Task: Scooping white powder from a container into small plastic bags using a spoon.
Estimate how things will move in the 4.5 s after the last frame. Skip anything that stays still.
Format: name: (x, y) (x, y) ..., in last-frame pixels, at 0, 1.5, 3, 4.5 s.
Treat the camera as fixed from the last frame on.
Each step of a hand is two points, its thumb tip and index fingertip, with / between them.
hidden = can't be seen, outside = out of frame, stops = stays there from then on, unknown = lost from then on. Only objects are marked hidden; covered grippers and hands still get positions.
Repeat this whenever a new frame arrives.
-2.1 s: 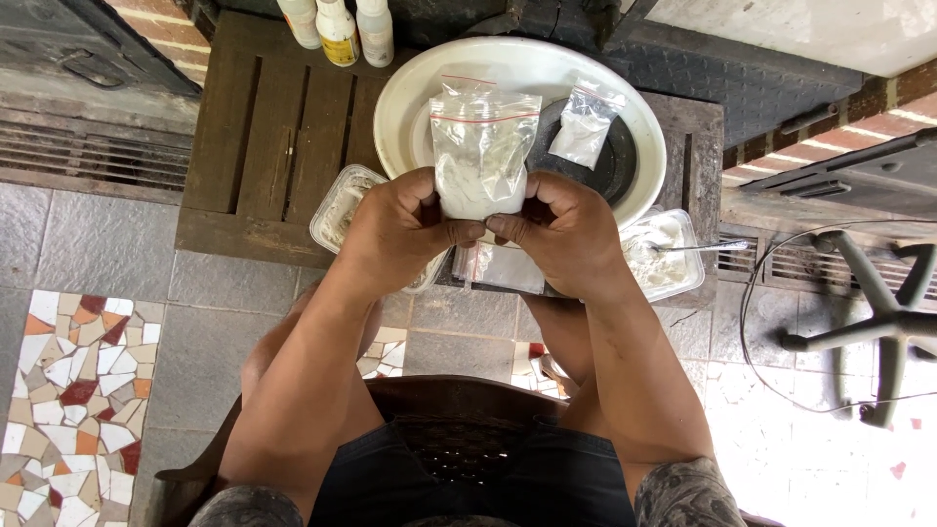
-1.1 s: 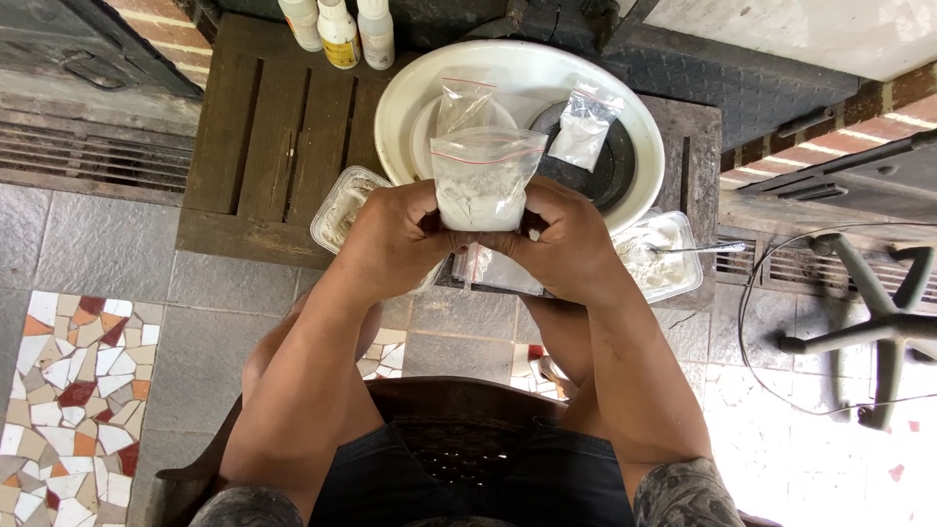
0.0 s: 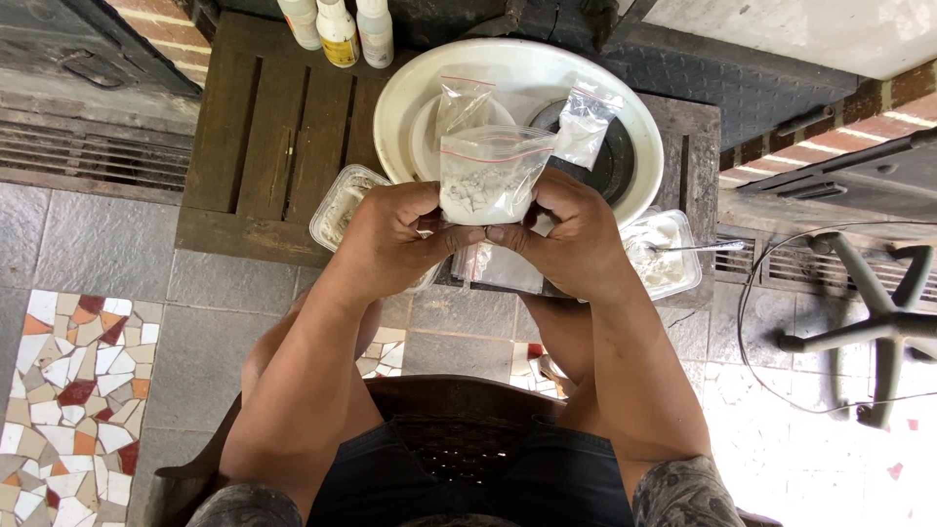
clear zip bag of powder: (489, 177) (480, 176) (416, 143) (338, 132)
left hand: (479, 233)/(476, 208) (453, 206)/(457, 191) (364, 162)/(417, 145) (275, 115)/(320, 111)
right hand: (478, 226)/(503, 214) (485, 211)/(502, 208) (424, 174)/(436, 180) (472, 132)/(467, 150)

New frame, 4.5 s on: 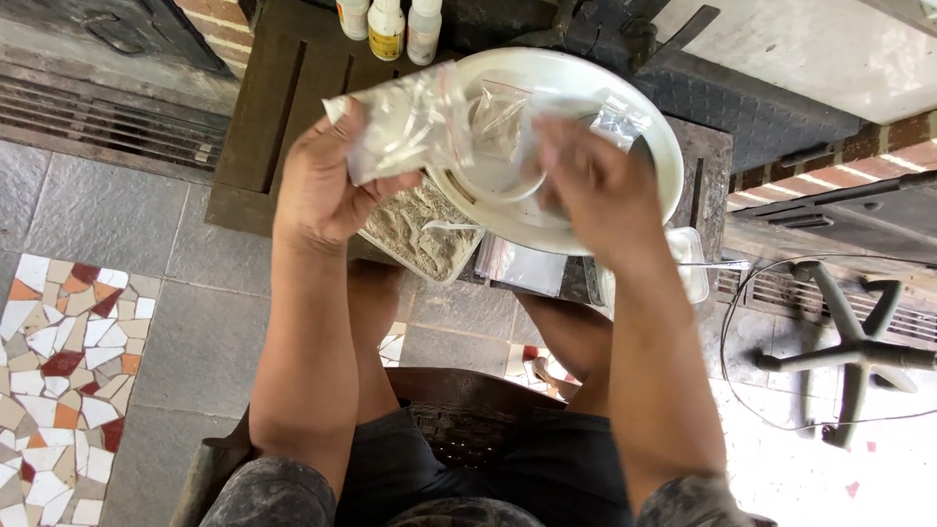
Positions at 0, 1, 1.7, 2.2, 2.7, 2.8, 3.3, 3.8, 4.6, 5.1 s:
clear zip bag of powder: (407, 124) (396, 111) (398, 110) (402, 119) (416, 133) (418, 135) (424, 138) (430, 140) (426, 140) (437, 146)
white plastic spoon: (451, 225) (444, 208) (482, 211) (584, 181) (578, 150) (576, 150) (548, 149) (527, 130) (558, 130) (531, 140)
left hand: (356, 103)/(388, 103) (346, 94)/(373, 84) (343, 90)/(379, 83) (351, 94)/(388, 90) (367, 104)/(404, 110) (369, 104)/(406, 109) (370, 105)/(414, 111) (364, 102)/(417, 107) (351, 95)/(425, 105) (360, 99)/(431, 111)
right hand: (544, 138)/(528, 154) (445, 219)/(450, 213) (510, 210)/(507, 210) (658, 192)/(646, 186) (649, 154)/(639, 156) (642, 153)/(629, 153) (587, 159)/(594, 152) (550, 130)/(558, 128) (626, 112)/(623, 120) (594, 121)/(586, 130)

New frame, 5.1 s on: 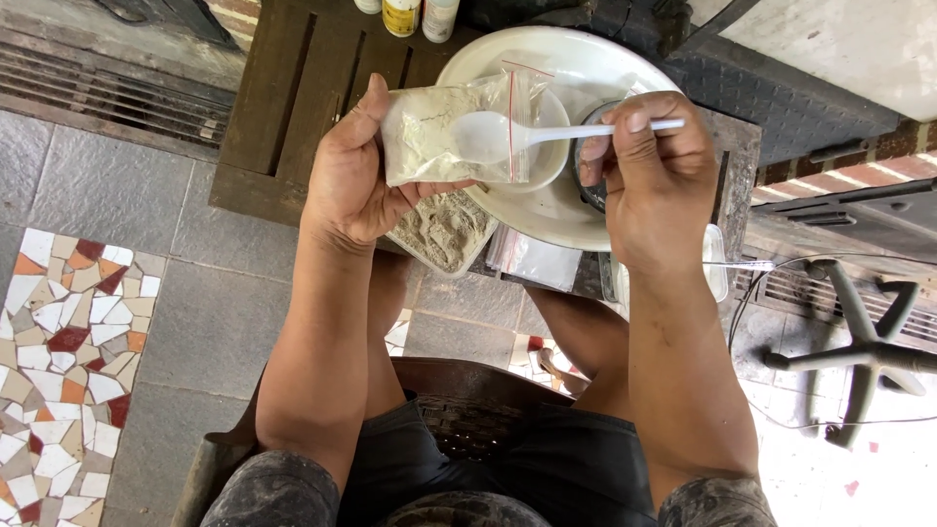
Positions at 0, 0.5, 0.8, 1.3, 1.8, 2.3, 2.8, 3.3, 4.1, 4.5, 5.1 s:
clear zip bag of powder: (454, 135) (457, 141) (460, 143) (455, 138) (460, 143) (458, 141) (459, 143) (453, 139) (389, 106) (419, 111) (417, 112)
white plastic spoon: (559, 133) (548, 135) (552, 120) (545, 145) (519, 141) (497, 138) (511, 129) (538, 139) (592, 174) (482, 219) (470, 220)
left hand: (373, 81)/(449, 96) (376, 79)/(446, 101) (375, 81)/(451, 101) (376, 77)/(442, 100) (370, 76)/(458, 111) (365, 73)/(470, 108) (366, 75)/(460, 111) (363, 72)/(457, 102) (281, 53)/(397, 74) (315, 54)/(430, 75) (312, 54)/(436, 75)
right hand: (631, 114)/(619, 123) (606, 114)/(597, 123) (613, 99)/(607, 112) (608, 122)/(600, 135) (579, 126)/(574, 131) (550, 135)/(551, 126) (571, 121)/(571, 117) (602, 128)/(598, 126) (666, 165)/(648, 179) (496, 227)/(495, 220) (481, 227)/(478, 222)

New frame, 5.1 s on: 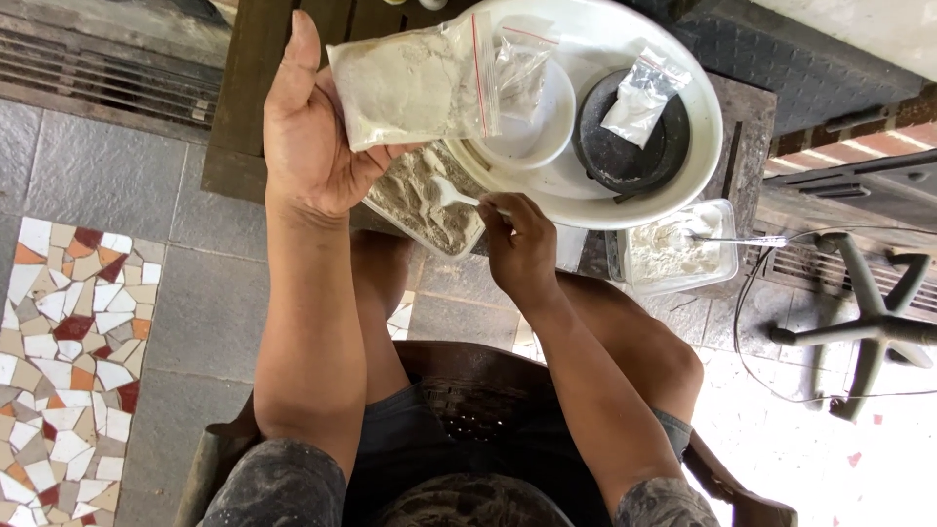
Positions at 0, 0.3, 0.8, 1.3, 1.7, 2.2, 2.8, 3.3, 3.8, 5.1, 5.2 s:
clear zip bag of powder: (411, 85) (414, 86) (420, 93) (417, 98) (421, 104) (427, 105) (429, 98) (414, 86) (404, 74) stops
white plastic spoon: (471, 201) (473, 196) (555, 191) (631, 123) (614, 116) (591, 97) (574, 107) (631, 140) (481, 212) (496, 210) (507, 213)
left hand: (295, 21)/(431, 43) (297, 25)/(427, 46) (306, 24)/(435, 49) (306, 25)/(429, 52) (311, 24)/(435, 58) (315, 29)/(440, 59) (319, 31)/(440, 56) (299, 29)/(428, 46) (281, 30)/(407, 28) stops
right hand: (483, 207)/(480, 202) (494, 202)/(492, 198) (611, 190)/(606, 196) (733, 134)/(733, 124) (698, 115)/(691, 117) (653, 84)/(640, 88) (621, 104)/(623, 107) (721, 180)/(721, 162) (495, 218)/(495, 215) (524, 215)/(519, 212) (543, 220)/(535, 216)

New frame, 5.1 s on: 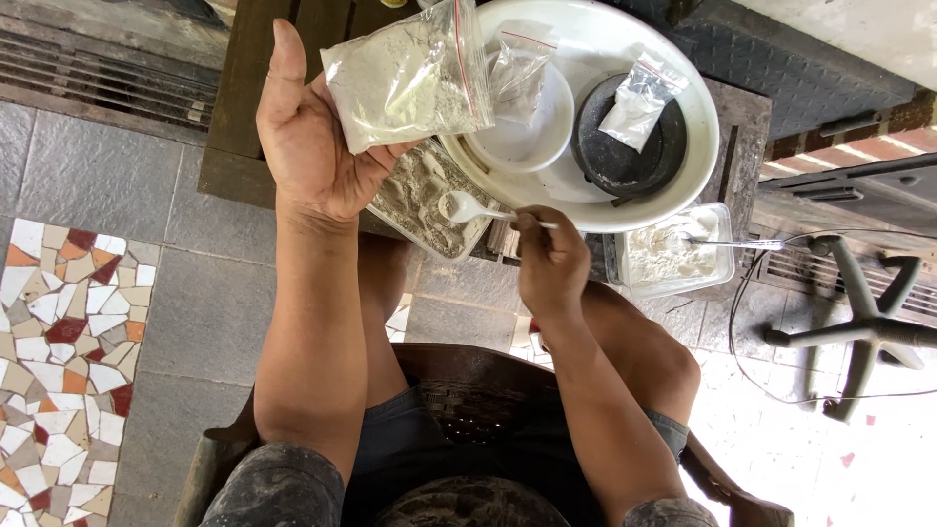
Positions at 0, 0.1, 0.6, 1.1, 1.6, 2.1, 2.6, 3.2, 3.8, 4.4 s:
clear zip bag of powder: (407, 79) (408, 77) (413, 83) (416, 92) (424, 95) (422, 96) (426, 97) (432, 102) stops
white plastic spoon: (495, 214) (507, 216) (643, 146) (618, 105) (593, 69) (559, 24) (605, 52) (558, 72) (555, 110) (551, 109)
left hand: (277, 36)/(409, 39) (278, 36)/(410, 39) (290, 33)/(416, 51) (287, 36)/(424, 48) (296, 34)/(433, 51) (296, 37)/(432, 48) (297, 38)/(434, 51) (301, 39)/(449, 55) (308, 38)/(444, 59) (308, 38)/(443, 62)
right hand: (523, 218)/(518, 215) (542, 223)/(534, 220) (743, 178)/(731, 164) (714, 124)/(703, 124) (655, 51)/(648, 55) outside/(620, 10) outside/(671, 29) (634, 52)/(621, 62) (624, 84)/(611, 96) (621, 85)/(610, 95)

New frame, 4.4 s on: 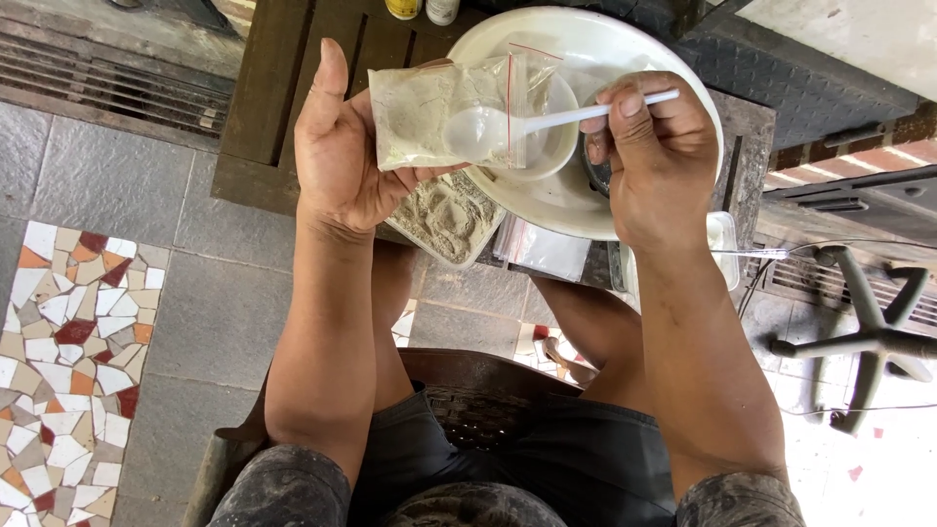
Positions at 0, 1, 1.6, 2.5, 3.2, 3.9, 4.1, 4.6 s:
clear zip bag of powder: (445, 116) (456, 122) (451, 122) (442, 114) (423, 104) (415, 94) stops
white plastic spoon: (556, 119) (496, 119) (531, 106) (557, 121) (637, 103) (475, 212) stops
left hand: (323, 50)/(452, 73) (341, 48)/(468, 85) (337, 50)/(459, 84) (327, 46)/(454, 69) (297, 43)/(435, 61) (281, 46)/(416, 52) stops
right hand: (624, 96)/(614, 105) (557, 106)/(549, 105) (593, 99)/(586, 87) (625, 101)/(615, 107) (723, 108)/(715, 107) (489, 229)/(485, 222) (487, 229)/(486, 222) (490, 219)/(487, 213)

